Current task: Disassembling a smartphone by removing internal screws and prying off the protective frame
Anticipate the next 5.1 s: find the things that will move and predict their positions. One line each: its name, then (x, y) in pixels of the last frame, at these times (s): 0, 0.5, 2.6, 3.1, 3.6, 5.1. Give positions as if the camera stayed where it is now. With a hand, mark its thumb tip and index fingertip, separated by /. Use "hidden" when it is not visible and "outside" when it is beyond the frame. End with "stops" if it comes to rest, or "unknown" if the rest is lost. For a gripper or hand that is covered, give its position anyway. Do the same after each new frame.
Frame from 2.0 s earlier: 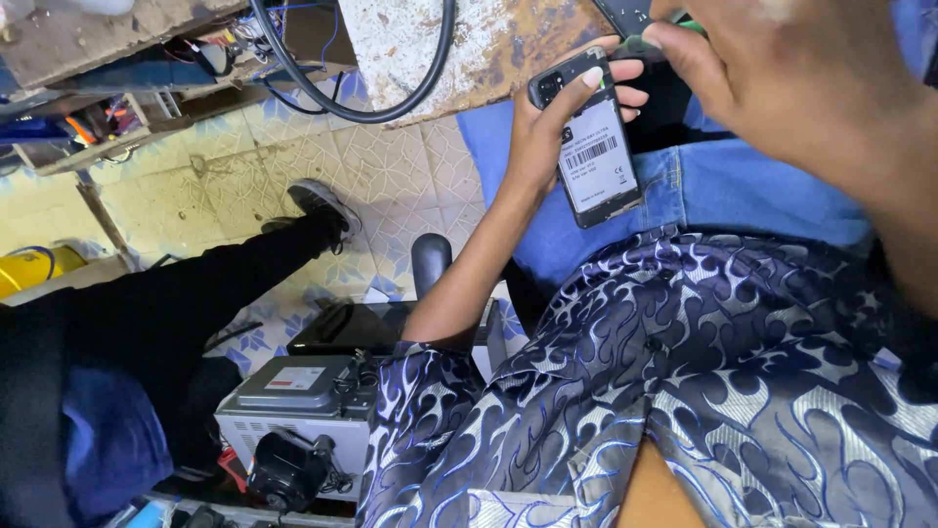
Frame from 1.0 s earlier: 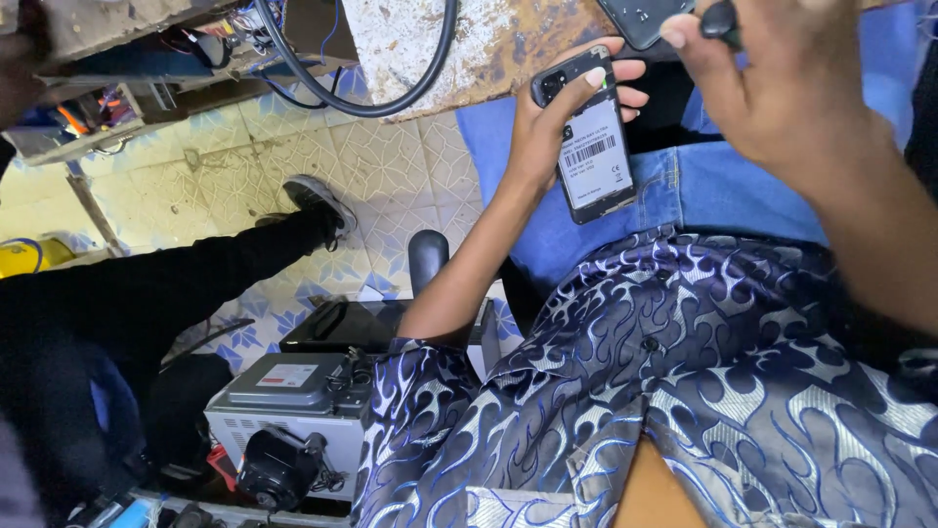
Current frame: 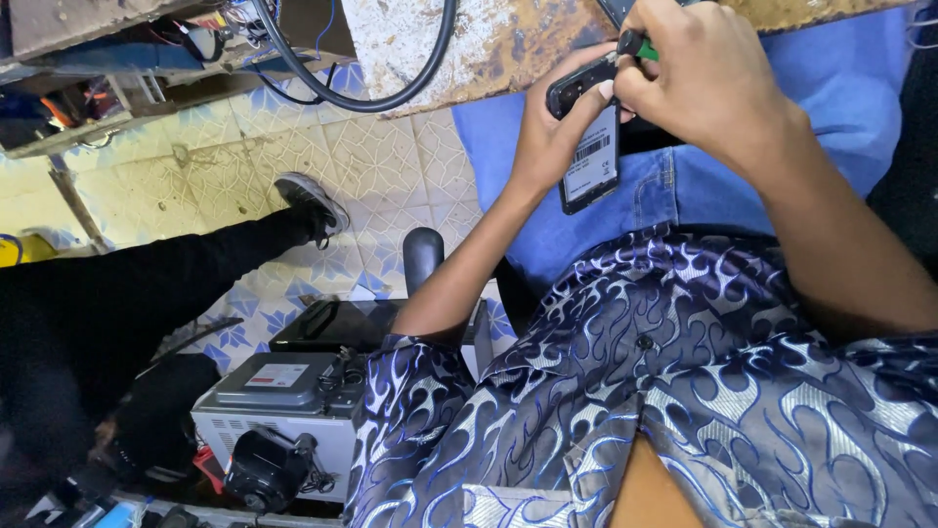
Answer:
green and black screwdriver: (639, 47) (638, 50) hidden hidden (704, 80) (687, 85)
left hand: (610, 83)/(623, 49) (612, 85)/(622, 51) (598, 76)/(624, 45) (583, 71)/(618, 43) (567, 57)/(616, 42) (569, 54)/(620, 41)

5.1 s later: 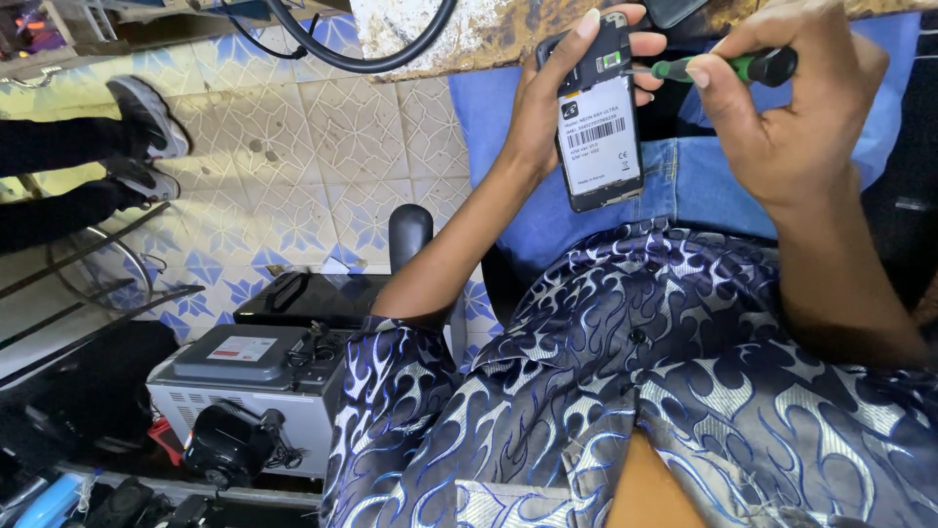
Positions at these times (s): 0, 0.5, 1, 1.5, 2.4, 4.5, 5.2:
green and black screwdriver: (714, 69) (711, 70) (708, 70) (704, 74) (689, 75) hidden (705, 70)
left hand: (590, 22)/(642, 14) (590, 25)/(641, 15) (591, 25)/(641, 15) (591, 23)/(641, 15) (591, 21)/(640, 14) (554, 12)/(643, 17) (559, 10)/(642, 11)
right hand: (698, 54)/(734, 45) (693, 56)/(732, 46) (688, 57)/(729, 47) (685, 75)/(716, 28) (652, 94)/(707, 35) unknown

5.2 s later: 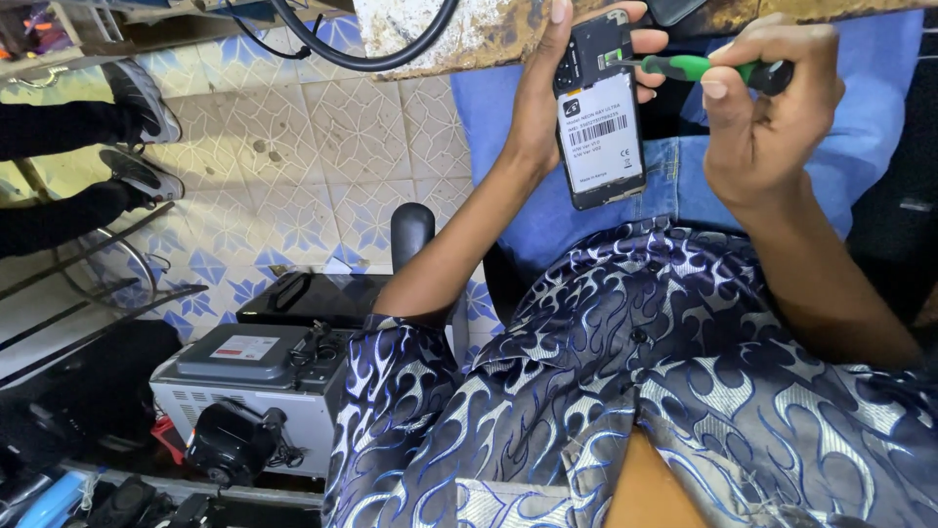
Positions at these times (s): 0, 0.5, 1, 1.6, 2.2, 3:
black smartphone with exposed battery: (598, 113) (597, 111) (594, 113) (614, 130) stops
green and black screwdriver: (703, 69) (630, 124) (640, 165) (700, 75) (699, 71) (692, 69)
left hand: (559, 9)/(642, 10) (558, 8)/(639, 12) (558, 9)/(639, 14) (580, 33)/(661, 36) (593, 35)/(663, 40) (595, 34)/(666, 34)
right hand: (725, 77)/(736, 57) (596, 120)/(614, 111) (606, 146)/(640, 129) (646, 65)/(685, 89) (644, 74)/(674, 92) (644, 73)/(660, 86)

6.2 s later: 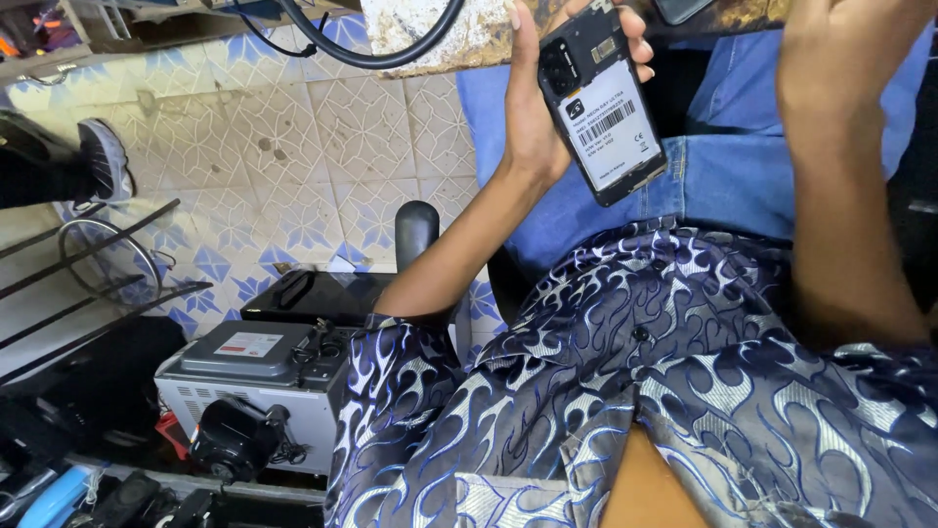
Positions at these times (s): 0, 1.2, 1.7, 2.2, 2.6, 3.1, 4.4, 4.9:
black smartphone with exposed battery: (601, 107) (594, 109) (598, 105) (603, 108) (609, 107) (620, 92) (573, 119) (602, 139)
left hand: (516, 13)/(611, 20) (569, 59)/(567, 6) (597, 70)/(572, 4) (613, 77)/(580, 11) (615, 73)/(580, 11) (627, 75)/(603, 9) (531, 39)/outside (602, 57)/outside
right hand: outside/(768, 2) (638, 95)/(628, 93) (619, 117)/(614, 125) (626, 120)/(620, 131) (631, 118)/(627, 109) (654, 107)/(632, 49) (675, 37)/outside (615, 104)/(653, 31)

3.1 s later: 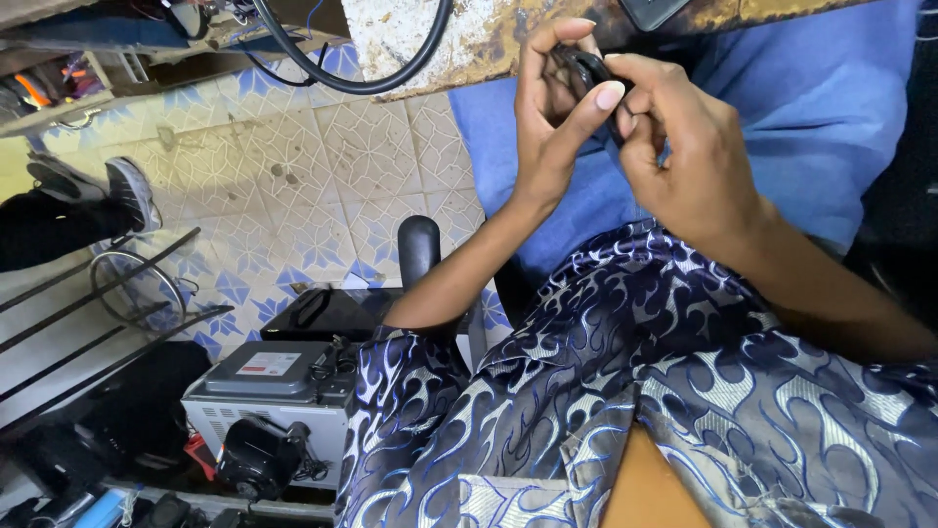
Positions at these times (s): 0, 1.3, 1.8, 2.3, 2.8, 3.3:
black smartphone with exposed battery: (607, 106) (566, 133) (594, 151) (605, 151) (605, 142) (614, 154)
left hand: (611, 90)/(584, 29) (518, 61)/outside (586, 74)/(652, 7) (579, 76)/(628, 57) (562, 74)/(602, 89) (617, 102)/(684, 34)
right hand: (641, 118)/(614, 65) (655, 51)/(660, 16) (606, 116)/(635, 45) (627, 93)/(623, 30) (616, 88)/(630, 33) (704, 79)/(679, 69)

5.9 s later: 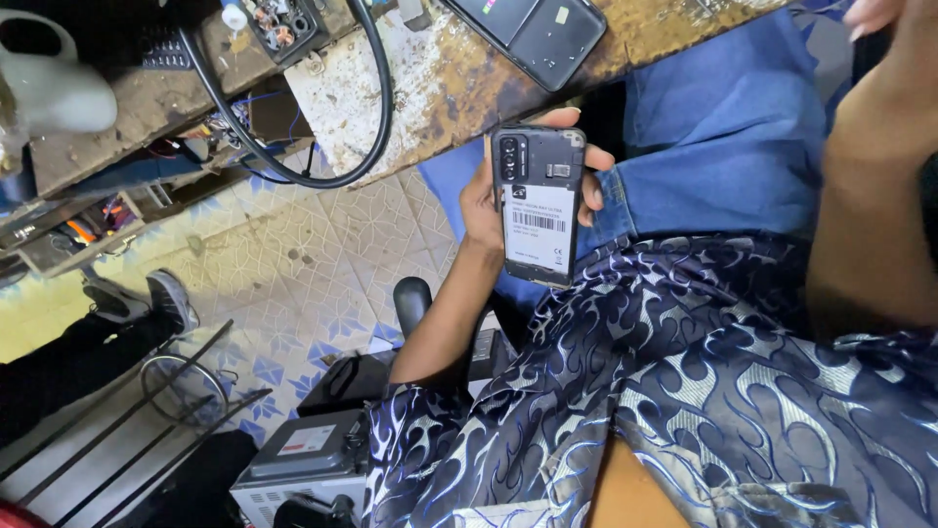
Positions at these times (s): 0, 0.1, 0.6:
left hand: (492, 154)/(574, 118) (490, 157)/(578, 127) (484, 199)/(579, 188)

